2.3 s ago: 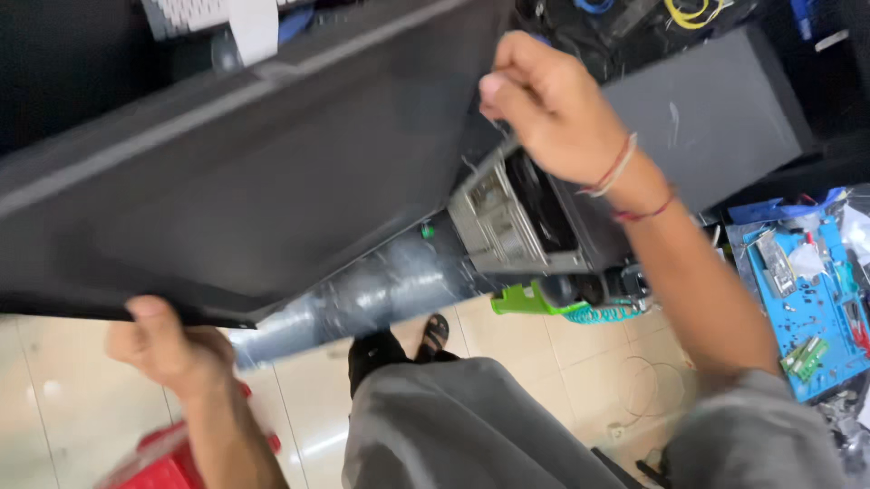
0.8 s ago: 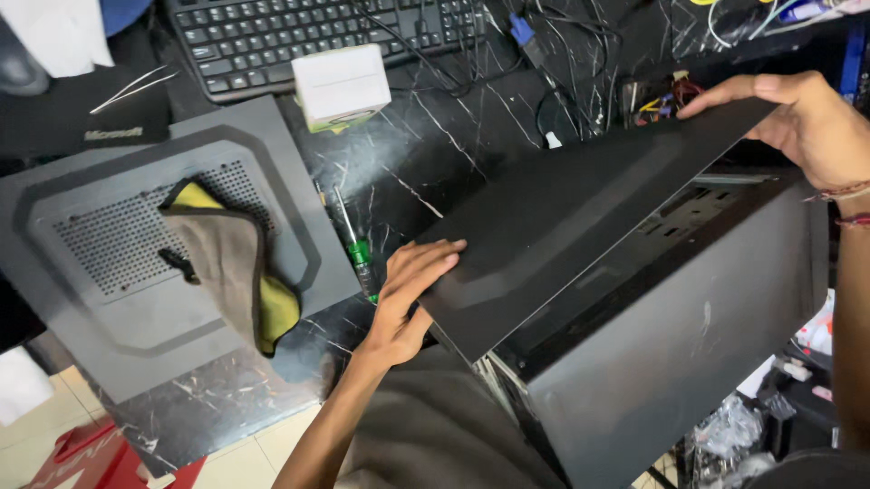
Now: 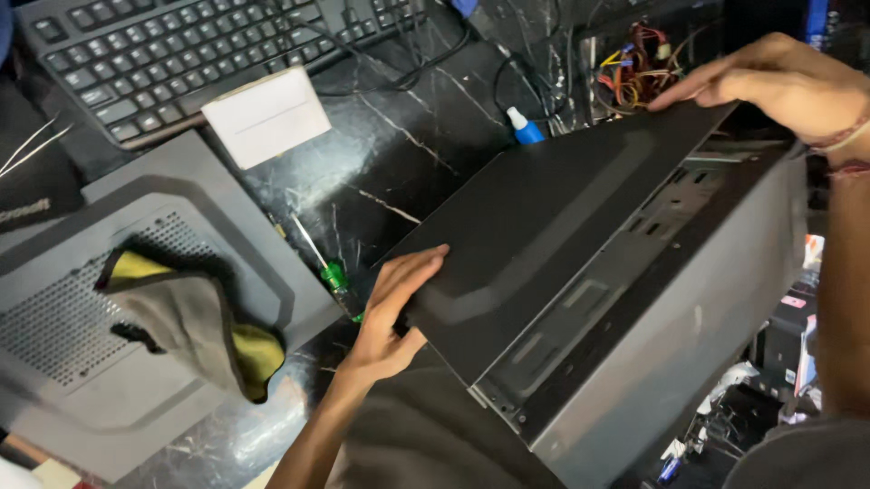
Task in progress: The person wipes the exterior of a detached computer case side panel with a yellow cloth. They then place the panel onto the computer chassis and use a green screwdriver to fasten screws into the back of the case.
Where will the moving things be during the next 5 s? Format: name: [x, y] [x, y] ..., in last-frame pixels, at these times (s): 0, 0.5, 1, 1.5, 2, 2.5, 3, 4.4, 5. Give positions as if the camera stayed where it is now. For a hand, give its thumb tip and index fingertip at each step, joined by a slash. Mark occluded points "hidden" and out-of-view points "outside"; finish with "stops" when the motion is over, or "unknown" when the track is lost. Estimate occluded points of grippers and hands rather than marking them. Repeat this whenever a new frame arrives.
solid black case side panel: [537, 231] [552, 256] [557, 265] [552, 265] [539, 265] [556, 263] stops
left hand: [427, 334]/[442, 267] [451, 371]/[466, 291] [456, 380]/[471, 303] [451, 377]/[460, 304] [451, 382]/[453, 293] [460, 408]/[461, 303] [456, 399]/[471, 283] [473, 417]/[468, 302] [464, 395]/[471, 300]
right hand: [704, 99]/[663, 115] [707, 148]/[669, 144] [707, 177]/[669, 161] [683, 181]/[665, 162] [680, 190]/[664, 165] [723, 139]/[688, 158] [707, 163]/[682, 165] [697, 148]/[667, 154] [704, 142]/[675, 156]

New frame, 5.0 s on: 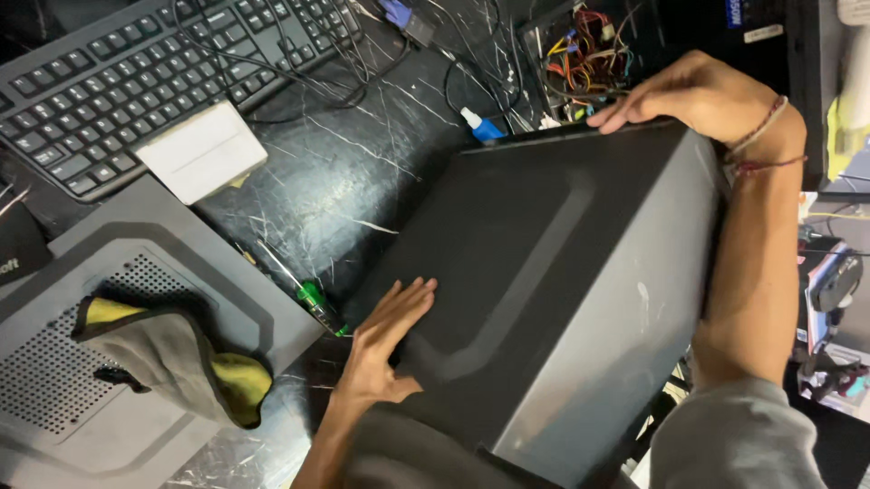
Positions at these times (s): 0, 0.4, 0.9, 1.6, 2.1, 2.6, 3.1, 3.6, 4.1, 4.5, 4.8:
solid black case side panel: [506, 258] [498, 239] [445, 184] [481, 208] [496, 221] [495, 222] [494, 212] [494, 225] [503, 254] stops
left hand: [430, 397]/[430, 303] [416, 345]/[415, 289] [343, 347]/[368, 262] [382, 320]/[387, 271] [401, 371]/[404, 282] [396, 371]/[402, 282] [401, 353]/[395, 276] [408, 368]/[404, 282] [423, 404]/[425, 297] [422, 410]/[424, 301] [420, 417]/[431, 299]
right hand: [634, 118]/[611, 136] [631, 103]/[610, 114] [625, 89]/[590, 110] [626, 90]/[592, 102] [633, 86]/[597, 85] [661, 58]/[592, 90] [658, 61]/[617, 98] [652, 67]/[592, 87] [621, 125]/[591, 122] [622, 142]/[589, 139] [628, 139]/[588, 136]

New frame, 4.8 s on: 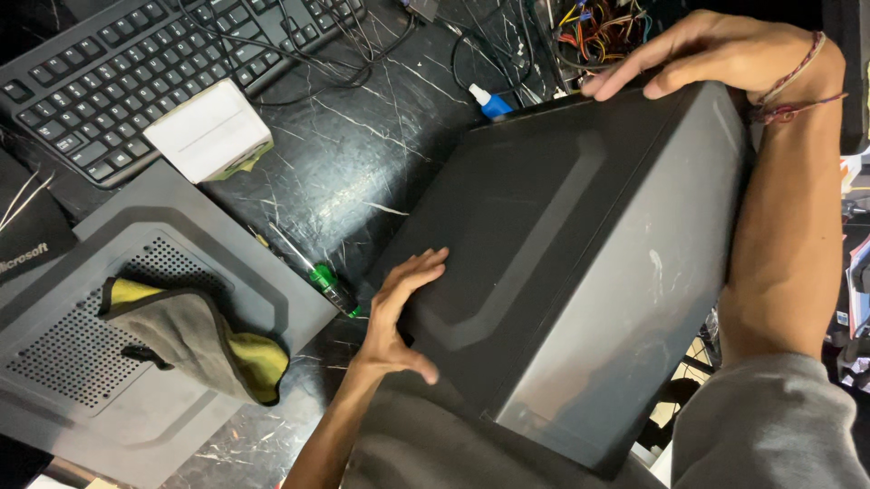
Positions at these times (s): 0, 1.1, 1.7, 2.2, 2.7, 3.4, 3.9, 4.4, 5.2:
solid black case side panel: [523, 234] [534, 223] [480, 183] stops
left hand: [435, 391]/[444, 276] [409, 294]/[439, 251] [416, 334]/[411, 321] [360, 363]/[373, 358] [274, 418]/[286, 408] outside outside/[351, 475] outside outside
right hand: [646, 104]/[604, 104] [648, 100]/[610, 103] [471, 358]/[492, 330] [442, 435]/[464, 424] [340, 444]/[327, 440] [303, 464]/[262, 463] [426, 450]/[407, 431] [450, 475]/[430, 457] outside/[373, 484]

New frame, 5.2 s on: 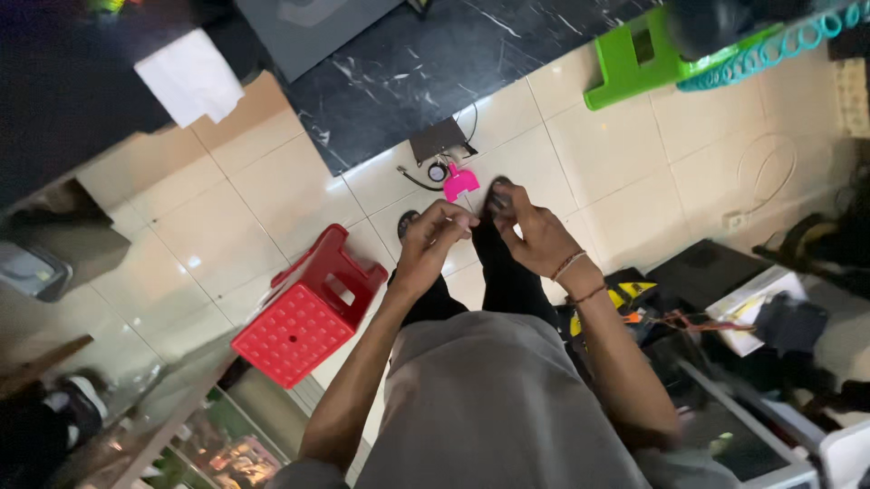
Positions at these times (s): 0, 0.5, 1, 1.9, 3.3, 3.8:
dark woven plastic basket: [438, 141] [438, 141] [445, 140] [465, 162] [408, 161] [408, 161]
pink plastic scoop: [461, 183] [461, 183] [460, 191] [399, 165] stops
round pressure gauge with hose: [436, 173] [436, 173] [459, 178] [488, 186] [423, 180] [406, 178]
left hand: [468, 225]/[473, 226] [443, 226]/[439, 224] [437, 164]/[432, 139] [443, 161]/[444, 161] [430, 168]/[429, 167] [446, 203]/[449, 212]
right hand: [507, 235]/[498, 202] [469, 219]/[477, 202] [453, 186]/[469, 189] [490, 186]/[514, 169] [443, 170]/[442, 161] [465, 189]/[469, 188]

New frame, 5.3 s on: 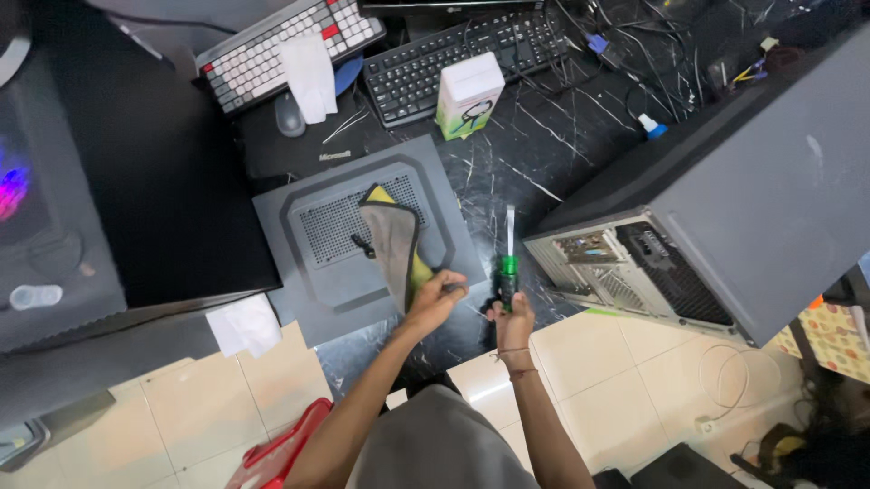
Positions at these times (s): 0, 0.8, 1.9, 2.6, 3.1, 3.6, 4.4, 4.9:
green-handled screwdriver: [508, 265] [333, 312] [45, 197] [348, 400] [473, 442] [461, 404] [483, 332] [478, 296]
small silver screw: hidden hidden [22, 229] [243, 338] [431, 367] [459, 298] [527, 259] [526, 225]
left hand: [472, 293]/[472, 281] [229, 355]/[231, 340] outside [167, 393]/[187, 366] [412, 409]/[420, 390] [443, 318]/[457, 307] [530, 264]/[534, 258] [531, 228]/[534, 223]
right hand: [520, 290]/[514, 283] [320, 327]/[328, 326] [58, 223]/[53, 216] [334, 423]/[327, 426] [456, 467]/[446, 464] [433, 417]/[433, 422] [437, 347]/[438, 357] [515, 315]/[454, 300]

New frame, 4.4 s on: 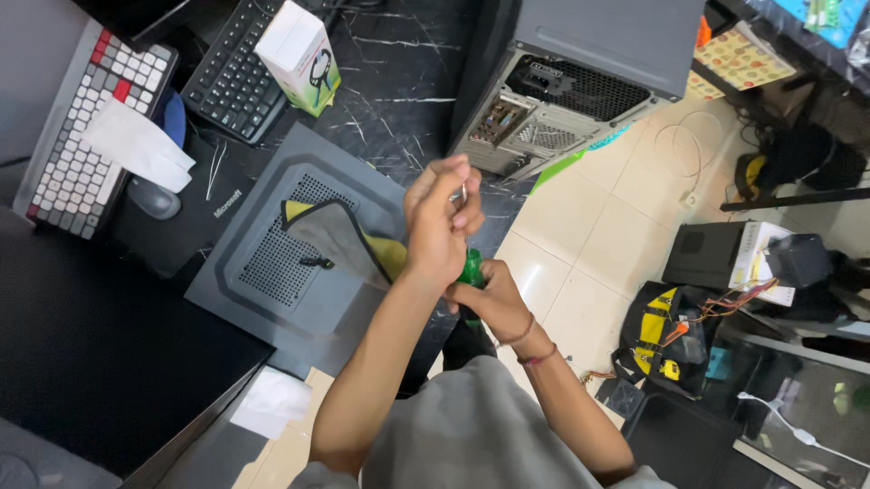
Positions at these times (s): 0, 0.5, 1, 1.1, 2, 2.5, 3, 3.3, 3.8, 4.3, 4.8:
green-handled screwdriver: [470, 261] [444, 235] [475, 200] [475, 198] [475, 192] [478, 190] [474, 187] [475, 185] [463, 189] [464, 186] [428, 253]
small silver screw: [461, 173] [440, 145] [494, 96] [492, 91] stops
left hand: [465, 174]/[466, 167] [445, 144]/[445, 138] [492, 109]/[495, 107] [491, 106]/[494, 101] [490, 121]/[494, 109] [510, 153]/[498, 133] [497, 207]/[471, 169] [501, 217]/[502, 185] [473, 180]/[490, 183] [493, 192]/[471, 181] [454, 256]/[449, 256]
right hand: [443, 301]/[450, 309] [487, 227]/[429, 253] [481, 209]/[456, 236] [482, 203]/[458, 232] [500, 188]/[451, 225] [460, 223]/[456, 233] [444, 233]/[444, 254] [485, 228]/[428, 250] [468, 238]/[433, 236] [478, 219]/[468, 225] [475, 221]/[466, 218]

